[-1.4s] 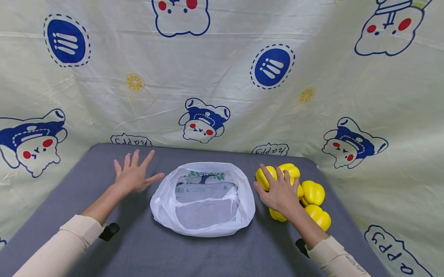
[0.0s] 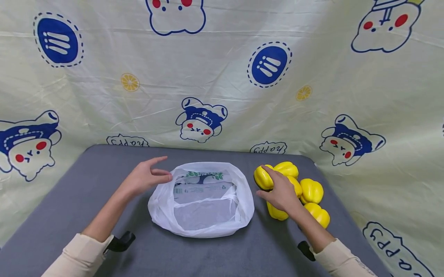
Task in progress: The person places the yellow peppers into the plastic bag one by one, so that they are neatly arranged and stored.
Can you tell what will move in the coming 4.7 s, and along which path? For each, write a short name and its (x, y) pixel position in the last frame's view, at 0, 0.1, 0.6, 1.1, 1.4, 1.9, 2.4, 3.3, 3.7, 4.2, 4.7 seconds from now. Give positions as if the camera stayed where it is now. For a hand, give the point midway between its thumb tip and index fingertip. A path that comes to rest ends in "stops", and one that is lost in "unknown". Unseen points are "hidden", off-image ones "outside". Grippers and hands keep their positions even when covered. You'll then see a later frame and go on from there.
yellow bell pepper: (277, 209) (277, 209) (277, 209) (277, 209) (277, 209) (278, 201) (278, 200) (277, 197) (273, 187) (254, 174) (228, 176)
left hand: (178, 167) (179, 169) (180, 176) stops
right hand: (267, 178) (269, 179) (278, 186) (283, 196) (283, 198) (283, 199) (283, 200) (281, 196) (276, 186) (258, 175) (232, 177)

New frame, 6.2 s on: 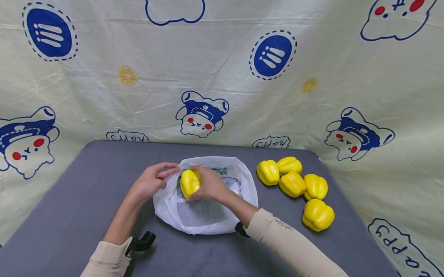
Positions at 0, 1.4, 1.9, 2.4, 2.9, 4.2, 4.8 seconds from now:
right hand: (199, 182) (196, 183) (195, 184) (197, 182) (196, 182) (206, 175) (217, 169)

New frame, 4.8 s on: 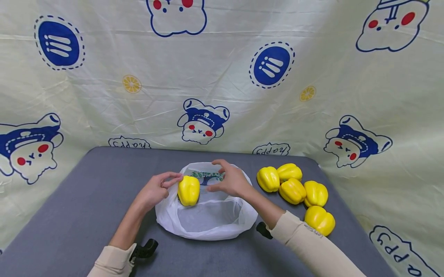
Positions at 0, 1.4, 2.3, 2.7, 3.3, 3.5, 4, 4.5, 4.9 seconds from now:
right hand: (218, 174) (268, 172) (302, 186) (312, 194) (317, 209) (317, 210) (319, 215) stops

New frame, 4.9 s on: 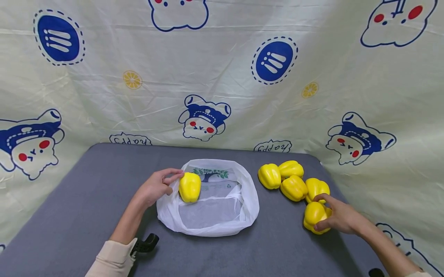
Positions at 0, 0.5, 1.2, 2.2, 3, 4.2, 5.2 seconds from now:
yellow bell pepper: (318, 218) (311, 210) (288, 192) (259, 174) (233, 173) (213, 186) (211, 186)
right hand: (319, 211) (312, 204) (290, 188) (262, 172) (237, 171) (220, 183) (219, 183)

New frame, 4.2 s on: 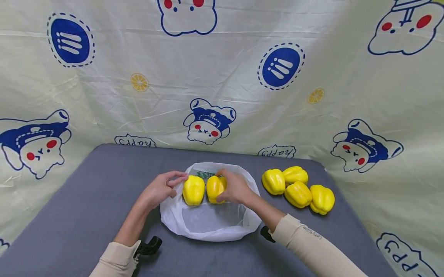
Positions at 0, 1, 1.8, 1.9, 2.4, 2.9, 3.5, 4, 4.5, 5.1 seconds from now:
right hand: (224, 187) (223, 187) (222, 188) (222, 188) (226, 183) (238, 174) (261, 168) (275, 170) (276, 172) (276, 176)

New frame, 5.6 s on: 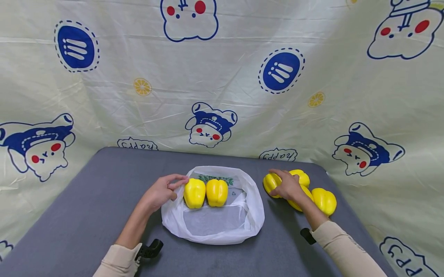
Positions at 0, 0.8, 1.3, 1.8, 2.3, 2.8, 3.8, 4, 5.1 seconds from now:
yellow bell pepper: (273, 185) (273, 184) (273, 185) (273, 185) (273, 180) (271, 174) (258, 172) (255, 173) (241, 185)
right hand: (277, 181) (278, 183) (277, 183) (276, 183) (277, 178) (275, 171) (263, 170) (260, 170) (245, 182)

